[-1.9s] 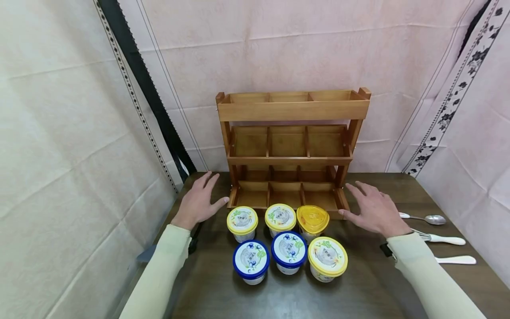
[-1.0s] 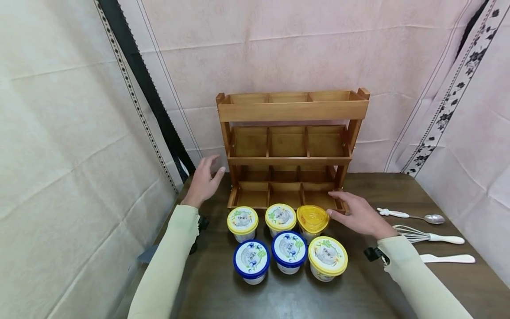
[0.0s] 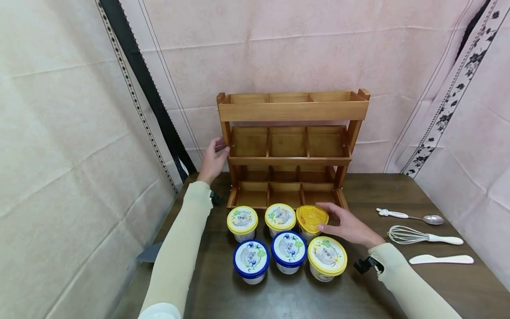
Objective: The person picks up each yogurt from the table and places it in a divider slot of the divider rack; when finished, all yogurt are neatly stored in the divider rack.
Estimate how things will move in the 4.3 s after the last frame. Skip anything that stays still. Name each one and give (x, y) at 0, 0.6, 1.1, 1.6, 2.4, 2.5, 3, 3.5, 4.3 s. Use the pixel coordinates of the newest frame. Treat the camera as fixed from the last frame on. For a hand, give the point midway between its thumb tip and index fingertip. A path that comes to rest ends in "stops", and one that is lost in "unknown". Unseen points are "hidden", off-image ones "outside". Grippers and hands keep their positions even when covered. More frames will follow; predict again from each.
yogurt cup with plain golden lid: (312, 222) (312, 221) (315, 217) (321, 193) (327, 162) (328, 167) (328, 176) (325, 188) (325, 193)
right hand: (316, 216) (314, 218) (318, 214) (327, 190) (333, 159) (333, 162) (334, 176) (329, 188) (329, 191)

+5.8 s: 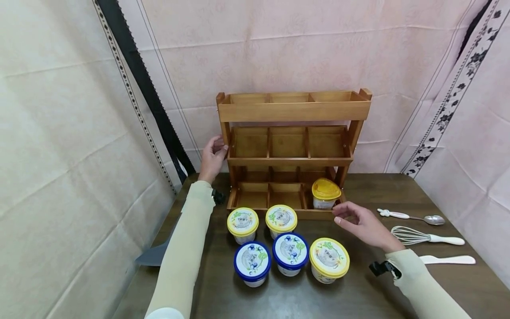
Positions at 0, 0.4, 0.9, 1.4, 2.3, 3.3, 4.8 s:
yogurt cup with yellow-rimmed picture lid: (328, 261) (328, 261) (328, 261) (330, 260) (332, 227) (311, 191) (286, 192)
right hand: (332, 216) (332, 228) (331, 248) (332, 255) (335, 223) (314, 188) (288, 191)

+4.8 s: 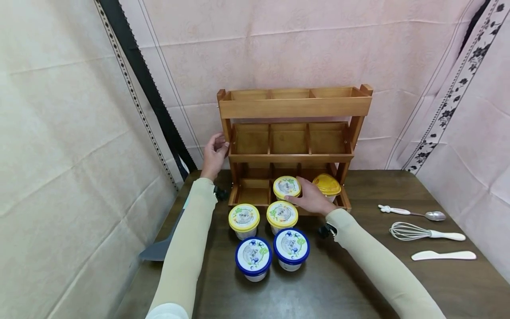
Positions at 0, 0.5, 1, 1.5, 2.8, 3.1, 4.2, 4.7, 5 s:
yogurt cup with blue-rimmed lid: (292, 249) (292, 249) (292, 249) (292, 249) (292, 250) (291, 249) (295, 238) (287, 216) (282, 201)
right hand: (289, 188) (291, 188) (294, 192) (300, 206) (295, 244) (296, 245) (300, 233) (293, 212) (286, 197)

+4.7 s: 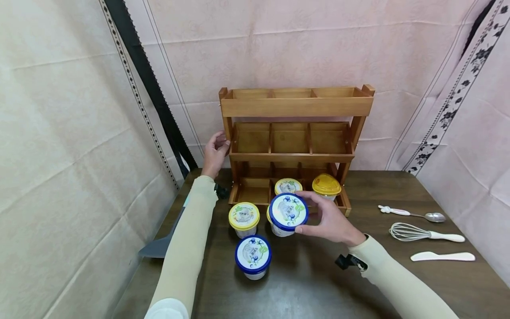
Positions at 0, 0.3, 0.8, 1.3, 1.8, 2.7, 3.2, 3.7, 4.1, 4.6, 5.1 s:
yogurt cup with blue-rimmed lid: (287, 214) (282, 200) (270, 186) (261, 182) (255, 180) (252, 188) stops
right hand: (293, 211) (287, 196) (274, 183) (265, 178) (258, 175) (253, 183) (253, 184) (254, 183) (260, 188) (281, 196) (294, 208)

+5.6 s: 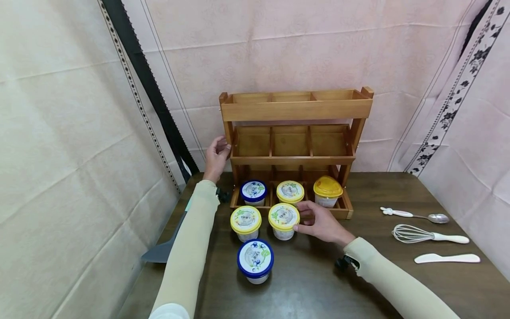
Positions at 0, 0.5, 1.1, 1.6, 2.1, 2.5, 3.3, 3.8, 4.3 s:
yogurt cup with yellow-rimmed picture lid: (284, 221) (283, 221) (285, 220) (290, 210) (299, 191) (311, 169) (332, 137) (335, 137) (335, 141)
right hand: (293, 217) (288, 217) (288, 217) (295, 208) (305, 189) (317, 166) (339, 132) (341, 134) (341, 142)

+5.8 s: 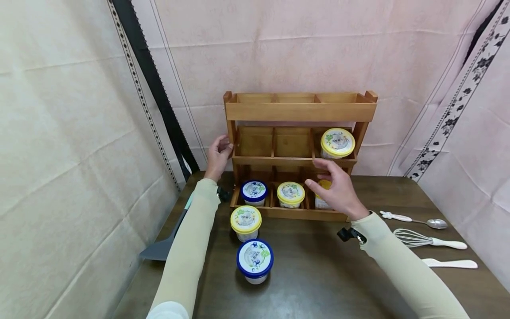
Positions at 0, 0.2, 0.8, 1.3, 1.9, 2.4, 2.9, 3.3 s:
yogurt cup with blue-rimmed lid: (255, 261) (255, 261) (255, 261) (255, 261) (255, 260) (256, 258) (264, 238) (269, 222)
right hand: (309, 171) (299, 178) (273, 206) (264, 228) (258, 251) (259, 251) (267, 232) (272, 216)

